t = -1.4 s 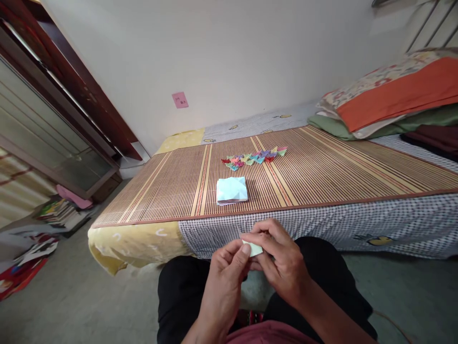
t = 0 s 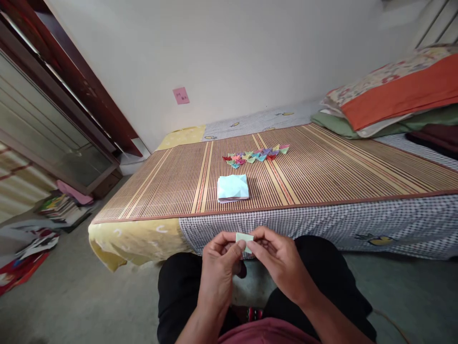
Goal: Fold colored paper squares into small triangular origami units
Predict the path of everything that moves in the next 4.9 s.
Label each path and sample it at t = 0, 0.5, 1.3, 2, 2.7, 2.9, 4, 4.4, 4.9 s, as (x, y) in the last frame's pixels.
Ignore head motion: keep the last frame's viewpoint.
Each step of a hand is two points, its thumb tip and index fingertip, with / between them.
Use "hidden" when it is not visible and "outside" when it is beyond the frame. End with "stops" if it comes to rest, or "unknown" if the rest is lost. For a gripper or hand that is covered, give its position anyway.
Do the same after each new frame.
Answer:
left hand: (247, 239)/(243, 243) (236, 230)/(235, 244) (238, 229)/(235, 246) (244, 234)/(240, 249) (246, 237)/(240, 250) (246, 235)/(241, 247) (246, 243)/(243, 234) (242, 243)/(242, 241) (242, 240)/(243, 245)
right hand: (250, 241)/(249, 247) (247, 243)/(255, 255) (248, 239)/(257, 257) (250, 244)/(261, 262) (250, 243)/(258, 260) (249, 241)/(258, 260) (251, 231)/(257, 249) (250, 238)/(249, 237) (249, 238)/(250, 249)

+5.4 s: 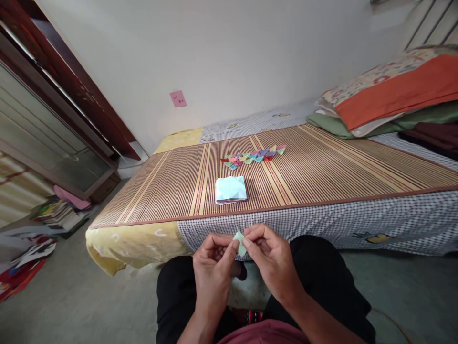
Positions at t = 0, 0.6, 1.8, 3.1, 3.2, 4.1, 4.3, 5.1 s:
left hand: (240, 239)/(235, 248) (242, 241)/(237, 246) (241, 241)/(238, 254) (247, 244)/(242, 231) (245, 245)/(243, 232) (236, 243)/(229, 242) (243, 249)/(238, 246) (241, 245)/(239, 245)
right hand: (245, 239)/(248, 245) (242, 239)/(242, 240) (243, 246)/(250, 258) (260, 242)/(249, 247) (261, 245)/(248, 248) (250, 250)/(242, 251) (254, 247)/(247, 249) (252, 244)/(249, 242)

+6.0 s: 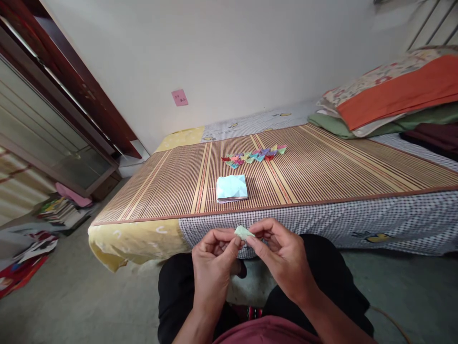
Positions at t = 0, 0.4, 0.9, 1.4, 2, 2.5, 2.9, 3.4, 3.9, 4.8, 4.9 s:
light green folded origami paper: (243, 233) (243, 235) (244, 235) (245, 237) (245, 238) (241, 242) (243, 242) (247, 249) (251, 253) (248, 243) (248, 242)
left hand: (241, 236)/(237, 241) (241, 237)/(238, 245) (244, 236)/(240, 236) (249, 239)/(246, 241) (240, 237)/(242, 253) (244, 239)/(240, 257) (238, 236)/(240, 239) (247, 242)/(248, 252) (250, 245)/(254, 256) (242, 244)/(247, 248) (241, 244)/(248, 248)
right hand: (249, 237)/(250, 236) (249, 236)/(251, 240) (251, 236)/(254, 239) (250, 237)/(252, 247) (249, 240)/(258, 260) (246, 244)/(256, 261) (247, 245)/(253, 260) (254, 241)/(253, 251) (255, 237)/(256, 250) (256, 237)/(252, 242) (256, 236)/(253, 241)

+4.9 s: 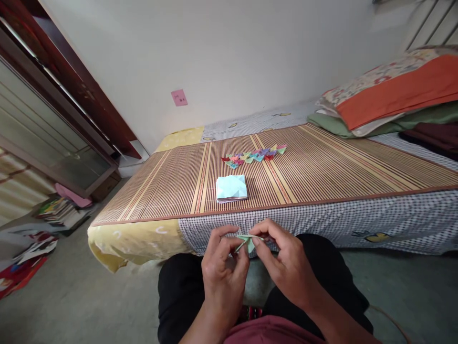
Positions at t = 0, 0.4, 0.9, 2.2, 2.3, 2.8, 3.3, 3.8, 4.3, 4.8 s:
left hand: (241, 245)/(247, 248) (244, 250)/(257, 253) (242, 241)/(245, 242) (244, 246)/(250, 253) (244, 246)/(249, 256) (241, 243)/(246, 249) (239, 243)/(247, 245) (237, 241)/(242, 246) (236, 244)/(238, 235) (239, 244)/(244, 244)
right hand: (256, 236)/(252, 241) (254, 232)/(254, 243) (251, 238)/(249, 235) (253, 243)/(250, 251) (254, 240)/(251, 251) (256, 240)/(255, 246) (256, 242)/(250, 242) (256, 237)/(250, 245) (263, 234)/(257, 241) (261, 236)/(255, 243)

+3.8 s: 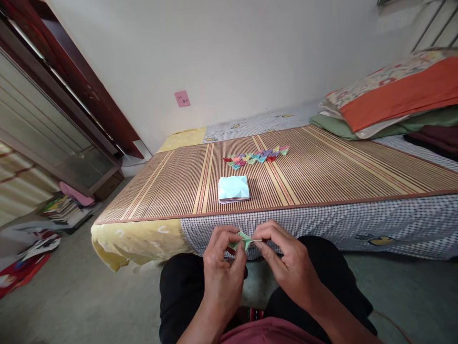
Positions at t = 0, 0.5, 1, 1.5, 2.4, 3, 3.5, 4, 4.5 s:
light green folded origami paper: (246, 240) (249, 238) (250, 240) (250, 241) (250, 236) (251, 166) (244, 162) stops
left hand: (240, 241)/(245, 246) (238, 244)/(241, 236) (241, 244)/(247, 244) (246, 243)/(242, 241) (249, 238)/(245, 238) (206, 165)/(203, 165) (208, 173)/(206, 173) stops
right hand: (259, 238)/(253, 246) (266, 234)/(260, 241) (264, 237)/(258, 243) (261, 237)/(256, 241) (263, 233)/(256, 240) (263, 169)/(261, 172) (247, 162)/(248, 159) (248, 164)/(250, 164) (255, 165)/(251, 163)

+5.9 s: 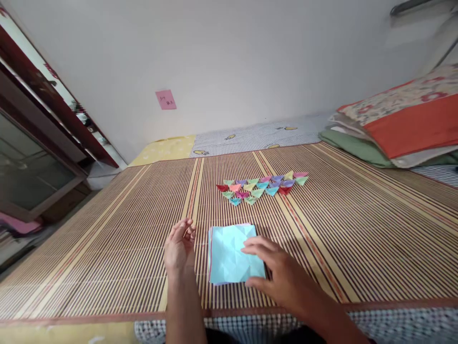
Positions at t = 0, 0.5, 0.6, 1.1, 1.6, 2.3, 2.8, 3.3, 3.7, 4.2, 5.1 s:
light blue paper square: (235, 253) (234, 253) (234, 253) (234, 252) (247, 222) (229, 217) (222, 210) (214, 214) (224, 216) (225, 217) (220, 214)
left hand: (187, 220)/(186, 219) (187, 220)/(185, 219) (186, 220)/(185, 219) (187, 222)/(187, 219) (190, 214)/(194, 213) (203, 216)/(205, 226) (202, 217)/(199, 223) (209, 212)/(204, 206) (218, 214)/(216, 217) (209, 212)/(212, 227) (219, 215)/(220, 233)
right hand: (250, 269)/(241, 253) (241, 282)/(232, 270) (240, 281)/(233, 271) (239, 272)/(235, 275) (267, 226)/(260, 230) (248, 210)/(254, 221) (245, 210)/(252, 223) (237, 213)/(243, 215) (238, 209)/(242, 215) (239, 214)/(250, 225) (245, 209)/(247, 214)

